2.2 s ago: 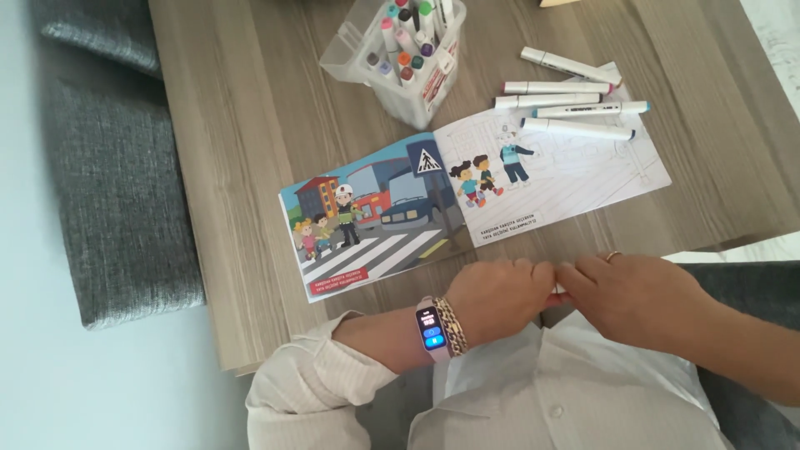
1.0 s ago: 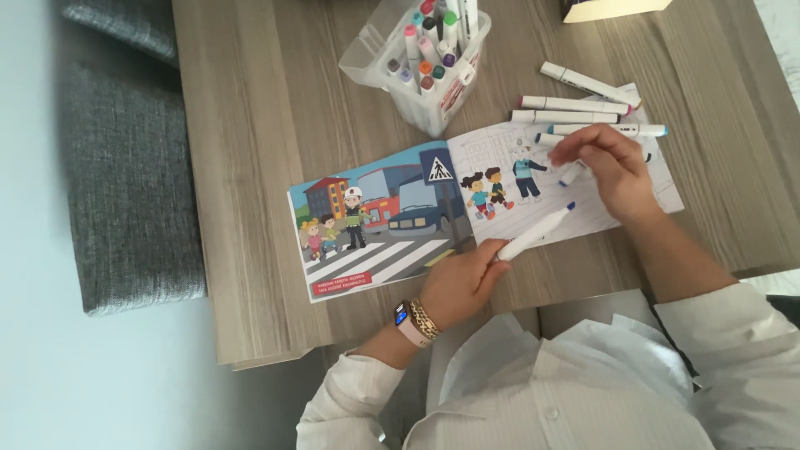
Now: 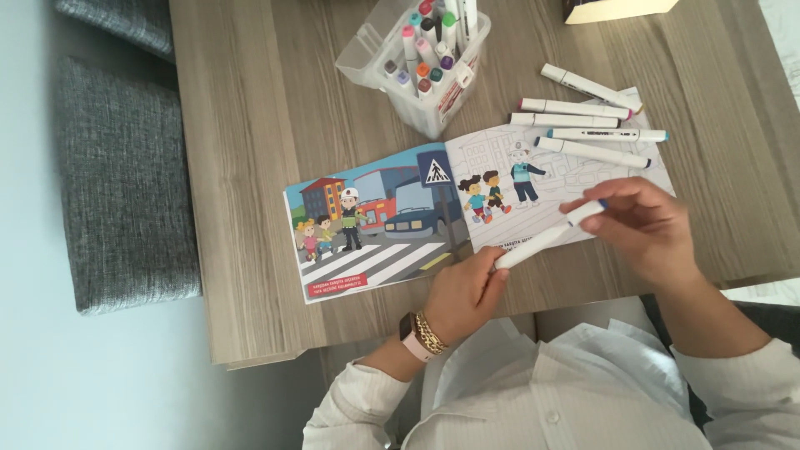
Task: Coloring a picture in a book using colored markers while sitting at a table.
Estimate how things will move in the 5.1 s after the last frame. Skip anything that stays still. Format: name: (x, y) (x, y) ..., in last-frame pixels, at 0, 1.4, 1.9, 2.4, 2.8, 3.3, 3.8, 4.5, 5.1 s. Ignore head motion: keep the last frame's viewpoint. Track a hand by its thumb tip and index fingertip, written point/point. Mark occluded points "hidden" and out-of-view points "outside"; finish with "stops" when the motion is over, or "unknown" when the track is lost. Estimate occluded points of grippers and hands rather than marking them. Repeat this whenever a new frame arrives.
white marker with blue ends: (535, 244) (639, 405) (640, 408) (683, 405) (615, 179) (630, 197) (585, 209) (604, 240) (597, 236)
left hand: (505, 272)/(503, 256) (567, 385)/(550, 366) (566, 386)/(540, 369) (493, 367)/(477, 365) (517, 314)/(512, 301) (552, 273)/(549, 261) (558, 274)/(551, 261) (564, 286)/(566, 269) (566, 285)/(566, 270)
right hand: (593, 220)/(595, 193) (577, 393)/(565, 379) (577, 399)/(565, 384) (641, 404)/(643, 396) (587, 185)/(584, 156) (564, 203)/(569, 188) (546, 214)/(554, 194) (555, 246)/(561, 228) (551, 243)/(558, 221)

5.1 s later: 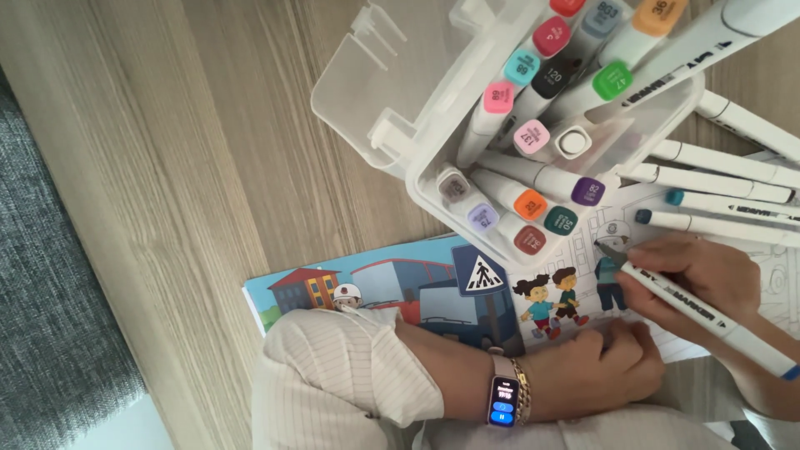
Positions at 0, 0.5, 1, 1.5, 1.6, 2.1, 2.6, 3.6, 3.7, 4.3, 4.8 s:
right hand: (620, 277)/(645, 253) (620, 277)/(643, 255) (621, 277)/(645, 253) (618, 273)/(641, 252) (622, 274)/(646, 251) (629, 275)/(648, 254) (629, 273)/(652, 252) (634, 278)/(652, 255) (634, 277)/(653, 254) stops

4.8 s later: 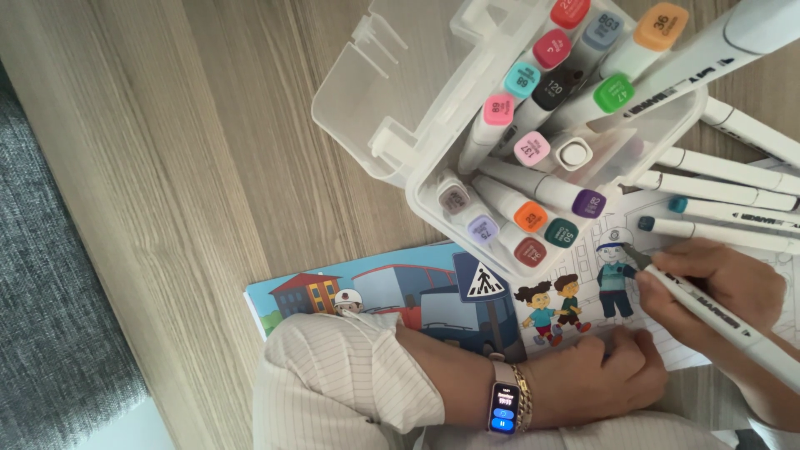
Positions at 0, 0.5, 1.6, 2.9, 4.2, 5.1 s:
white marker with blue ends: (718, 320) (735, 297) (714, 305) (735, 308) outside outside
left hand: (636, 374)/(639, 351) (633, 373)/(639, 352) (633, 376)/(638, 353) (633, 369)/(640, 347) (623, 391)/(626, 327) (578, 305)/(599, 281)
right hand: (640, 276)/(665, 259) (659, 276)/(682, 253) (629, 271)/(659, 249) (649, 280)/(674, 258) (630, 408)/(625, 370) outside

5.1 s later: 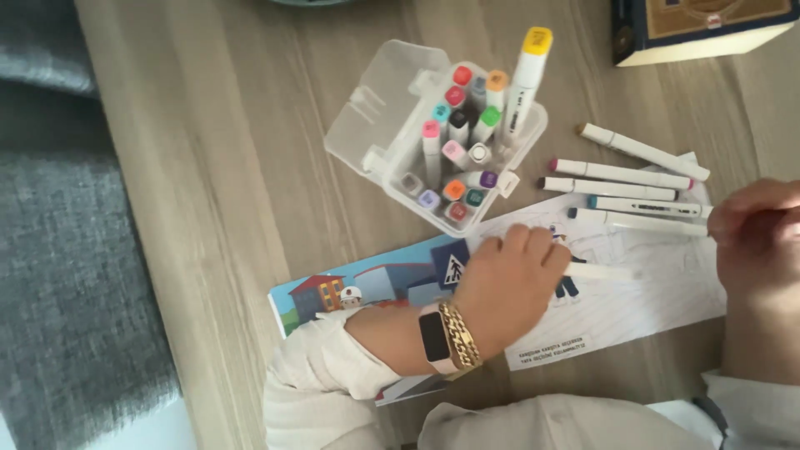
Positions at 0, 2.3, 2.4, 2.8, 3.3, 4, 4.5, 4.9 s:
white marker with blue ends: (581, 269) (513, 239) stops
white marker with red ends: (462, 77) hidden (701, 251) (682, 280) (621, 303) (683, 284) (691, 234) (628, 268)
left hand: (544, 285)/(553, 261) (634, 290)/(645, 228) (629, 292)/(636, 253) (620, 301)/(595, 289) (622, 321)/(596, 318) (605, 353)/(595, 330) (592, 336)/(590, 320) (590, 336)/(589, 318)

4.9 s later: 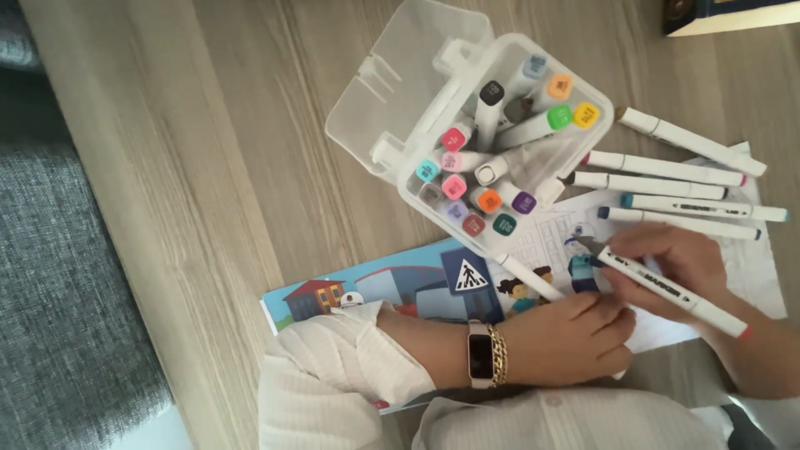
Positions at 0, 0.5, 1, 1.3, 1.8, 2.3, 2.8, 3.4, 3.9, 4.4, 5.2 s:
right hand: (617, 273)/(633, 250) (608, 276)/(619, 250) (608, 278)/(617, 252) (605, 277)/(620, 251) (606, 276)/(618, 253) (609, 271)/(622, 247) (608, 270)/(623, 247) (606, 273)/(620, 249) (606, 274)/(619, 251) (605, 275)/(621, 252) (606, 284)/(617, 261)

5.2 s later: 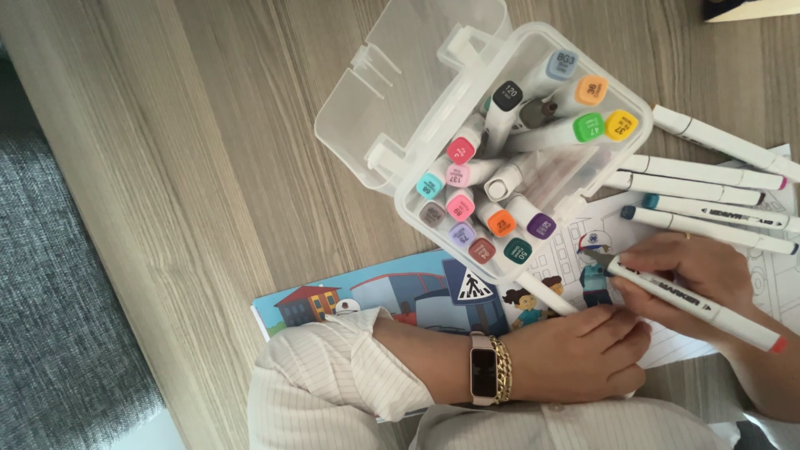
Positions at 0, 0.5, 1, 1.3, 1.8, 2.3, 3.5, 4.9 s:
right hand: (617, 283)/(632, 259) (617, 280)/(634, 256) (616, 280)/(632, 256) (621, 282)/(634, 258) (619, 280)/(637, 258) (620, 278)/(638, 256) (619, 274)/(640, 252) (622, 266)/(641, 245)

